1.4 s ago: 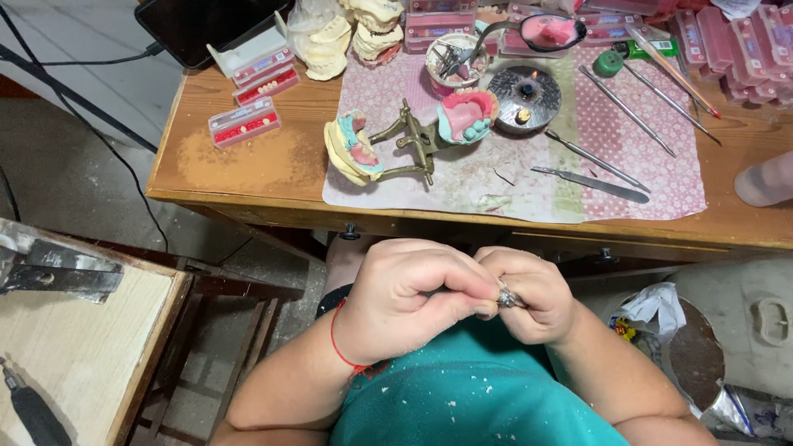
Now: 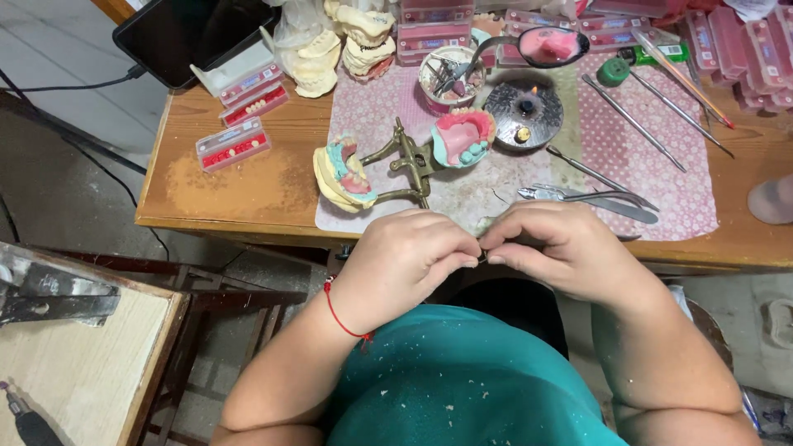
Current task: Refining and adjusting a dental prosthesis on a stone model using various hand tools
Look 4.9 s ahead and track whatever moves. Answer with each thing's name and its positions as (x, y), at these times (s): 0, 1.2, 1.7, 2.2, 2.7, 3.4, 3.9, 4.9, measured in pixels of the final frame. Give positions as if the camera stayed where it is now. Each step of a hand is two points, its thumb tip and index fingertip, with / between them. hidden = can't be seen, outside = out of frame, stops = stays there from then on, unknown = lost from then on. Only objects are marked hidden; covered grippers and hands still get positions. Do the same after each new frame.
small bent wire clasp: (482, 256) hidden hidden (453, 160) (453, 159) (454, 158) (453, 160) hidden
left hand: (470, 252)/(475, 251) (452, 143)/(452, 133) (459, 161)/(454, 143) (455, 165)/(454, 143) (451, 168)/(454, 143) (450, 166)/(453, 142) (449, 165)/(454, 133) (449, 160)/(447, 144)
right hand: (489, 257)/(487, 250) (469, 148)/(464, 130) (469, 152)/(464, 136) (472, 157)/(463, 143) (472, 155)/(466, 145) (463, 160)/(463, 140) stops

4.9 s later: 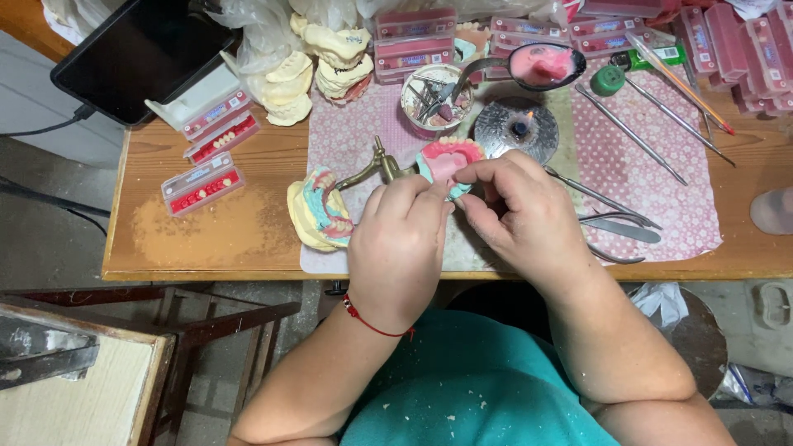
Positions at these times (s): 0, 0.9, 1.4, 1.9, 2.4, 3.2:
metal pliers: (607, 233) (607, 233) (584, 226) (648, 331) (544, 351) (540, 345)
small bent wire clasp: hidden hidden (498, 256) (532, 349) (524, 334) (522, 323)
left hand: (444, 200)/(441, 184) (452, 189)/(452, 183) (486, 250)/(486, 247) (519, 344)/(513, 338) (532, 363)/(524, 357) (537, 357)/(522, 347)
right hand: (461, 196)/(462, 177) (465, 195)/(467, 178) (611, 247)/(629, 267) (631, 379)/(547, 324) (531, 362)/(500, 357) (532, 349)/(516, 365)

